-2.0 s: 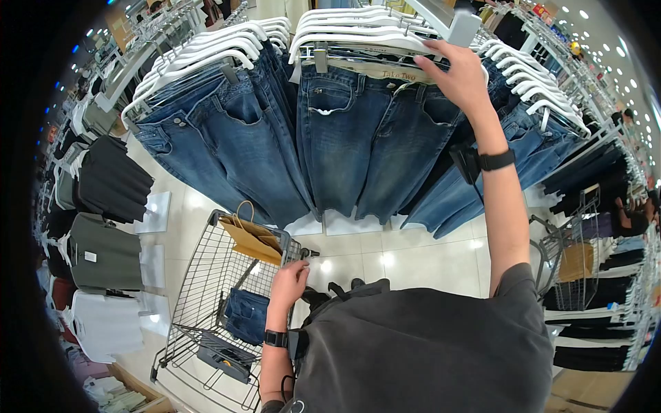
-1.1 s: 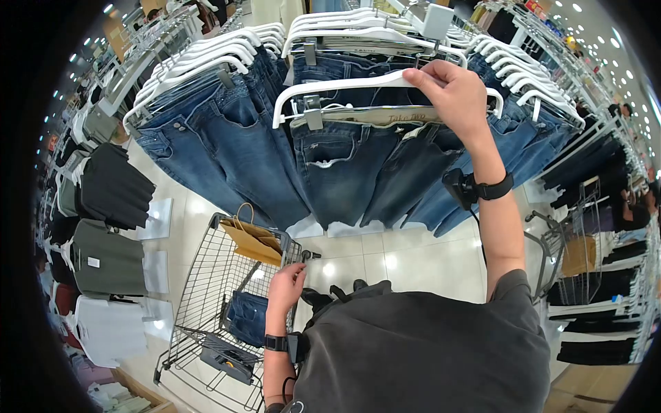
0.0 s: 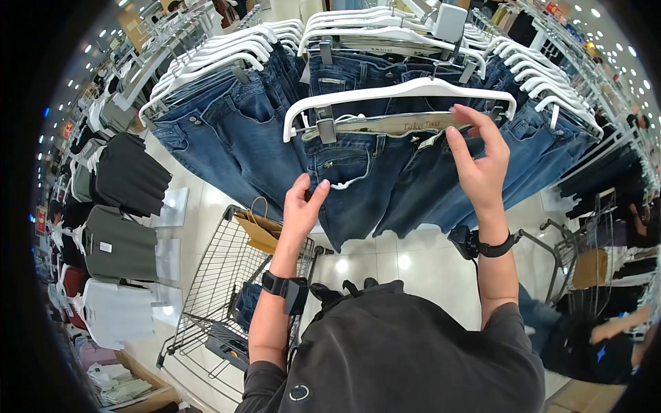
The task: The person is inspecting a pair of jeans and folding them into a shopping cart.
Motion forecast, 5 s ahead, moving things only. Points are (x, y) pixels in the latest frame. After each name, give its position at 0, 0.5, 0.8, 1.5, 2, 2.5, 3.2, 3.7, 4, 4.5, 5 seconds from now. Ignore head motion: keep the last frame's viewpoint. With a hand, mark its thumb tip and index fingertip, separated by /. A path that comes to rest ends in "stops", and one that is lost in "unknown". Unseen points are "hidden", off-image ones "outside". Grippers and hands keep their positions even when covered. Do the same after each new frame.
dark blue jeans on a white clip hanger: (390, 178) (378, 181) (379, 194) (403, 193) (435, 232) (392, 284) (369, 328) (388, 325) (404, 322) (431, 339) (430, 337)
left hand: (327, 182)/(327, 179) (337, 192)/(335, 180) (333, 175)/(329, 161) (328, 180)/(333, 172) (360, 258)/(359, 242) (307, 265)/(341, 261) (301, 292)/(337, 286) (301, 335)/(312, 306) (320, 313)/(320, 296) (306, 291)/(295, 250) (341, 317)/(335, 288)
right hand: (450, 131)/(459, 110) (381, 144)/(382, 114) (326, 143)/(324, 107) (464, 90)/(476, 89) (522, 178)/(540, 173) (499, 213)/(510, 213) (453, 270)/(461, 264) (484, 302)/(500, 292) (507, 318)/(526, 310) (495, 319)/(515, 313) (491, 275)/(506, 265)

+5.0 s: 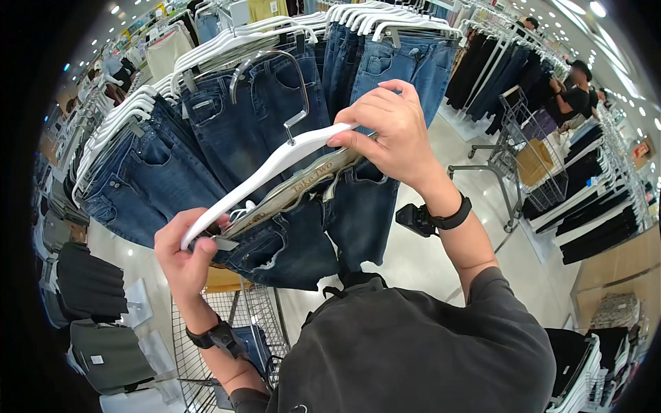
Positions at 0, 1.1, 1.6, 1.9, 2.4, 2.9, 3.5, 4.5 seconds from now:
dark blue jeans on a white clip hanger: (315, 225) (281, 236) (273, 232) (269, 229) (270, 233) (270, 234) (265, 239) (274, 238)
left hand: (217, 227)/(214, 216) (189, 234)/(195, 224) (133, 239)/(149, 224) (133, 225)/(147, 218) (141, 230)/(155, 225) (135, 236)/(148, 230) (137, 225)/(146, 218) (139, 234)/(152, 233)
right hand: (334, 141)/(347, 128) (328, 155)/(338, 140) (365, 183)/(370, 132) (339, 201)/(334, 196) (337, 206)/(330, 205) (341, 203)/(331, 204) unknown

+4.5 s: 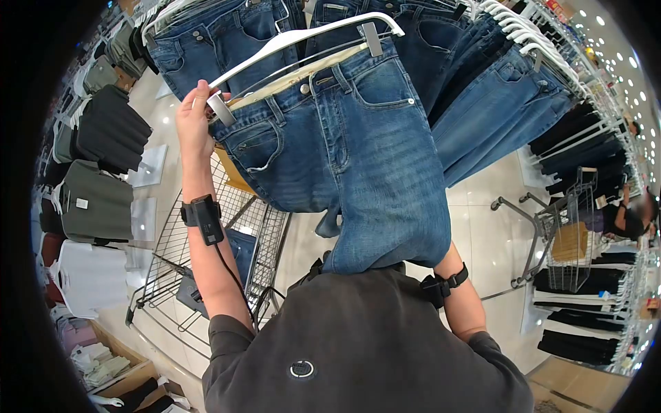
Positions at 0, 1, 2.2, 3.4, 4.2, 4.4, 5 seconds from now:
dark blue jeans on a white clip hanger: (346, 160) (342, 157) (318, 141) (343, 149) (334, 151) (339, 151) (346, 148)
left hand: (202, 82)/(216, 89) (192, 85)/(207, 91) (177, 83)/(193, 87) (193, 90)/(203, 92) (197, 90)/(209, 94) (198, 92)/(208, 96) (190, 98)/(201, 101)

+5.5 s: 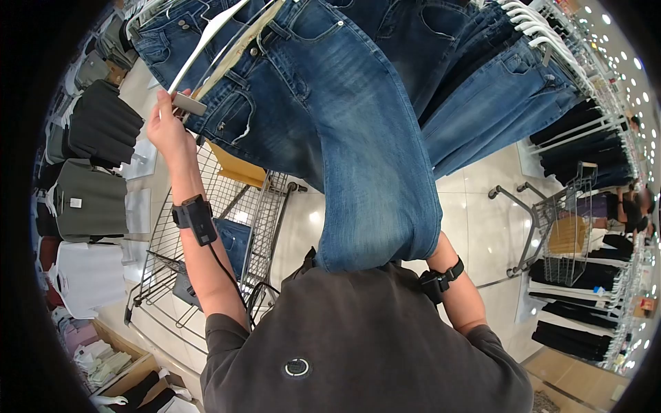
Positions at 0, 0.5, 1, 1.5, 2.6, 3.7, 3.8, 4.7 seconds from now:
dark blue jeans on a white clip hanger: (325, 129) (312, 123) (320, 133) (324, 135) (309, 137) (339, 134) (340, 134) (318, 117)
left hand: (161, 92)/(175, 95) (161, 88)/(174, 91) (164, 90)/(176, 93) (165, 88)/(177, 92) (171, 88)/(182, 91) (176, 83)/(188, 86) stops

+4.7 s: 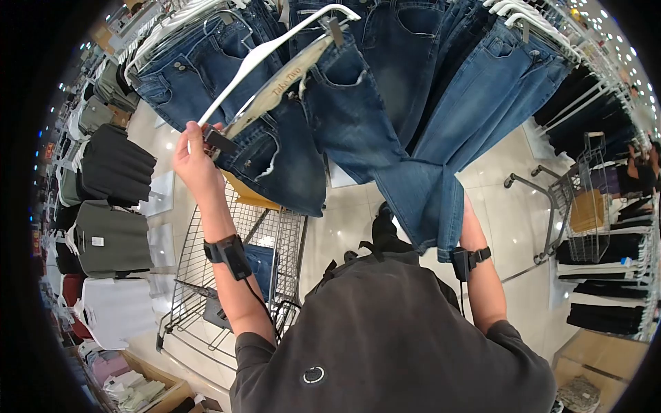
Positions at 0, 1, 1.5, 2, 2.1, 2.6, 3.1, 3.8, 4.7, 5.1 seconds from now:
dark blue jeans on a white clip hanger: (330, 139) (439, 198) (476, 214) (470, 189) (472, 179) (479, 167) (478, 165) (490, 149) (496, 144) (492, 141)
left hand: (190, 124)/(204, 126) (402, 159)/(400, 161) (385, 199)/(421, 163) (407, 210)/(404, 197) (404, 209)/(403, 208) (399, 202)/(408, 203) (393, 193)/(406, 196) (412, 203)/(418, 200) (407, 220)/(405, 215) (385, 228)/(382, 232)
right hand: (445, 174)/(424, 174) (488, 182)/(511, 154) (499, 187)/(516, 187) (529, 150)/(545, 152) (539, 143)/(552, 143) (535, 103)/(542, 103) (534, 98)/(540, 104) (558, 86)/(570, 101) (580, 66)/(588, 81) (577, 61)/(591, 80)

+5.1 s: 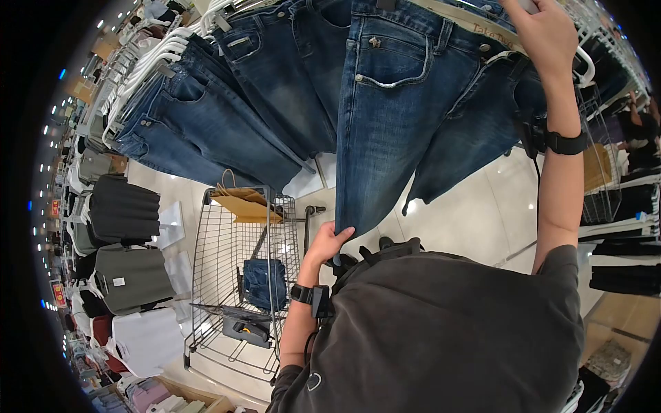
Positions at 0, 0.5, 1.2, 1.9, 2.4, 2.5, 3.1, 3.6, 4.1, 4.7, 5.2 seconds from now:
dark blue jeans on a white clip hanger: (423, 119) (425, 117) (425, 121) (415, 113) (412, 111) (413, 110) (396, 114) (399, 114) (415, 109) (395, 202) (372, 191)
left hand: (353, 228)/(353, 232) (334, 218)/(341, 218) (340, 241)/(339, 236) (321, 244)/(318, 244) (310, 255)/(309, 256) (301, 250)/(304, 252) (294, 253)/(298, 235) (301, 263)/(302, 238) (318, 256)/(318, 241) (350, 209)/(330, 175) (326, 199)/(329, 197)
right hand: outside/(525, 7) outside/(549, 1) outside/(566, 5) outside/(568, 6) outside/(574, 3) outside outside outside outside/(550, 1) (411, 179)/(428, 163) (384, 171)/(399, 144)

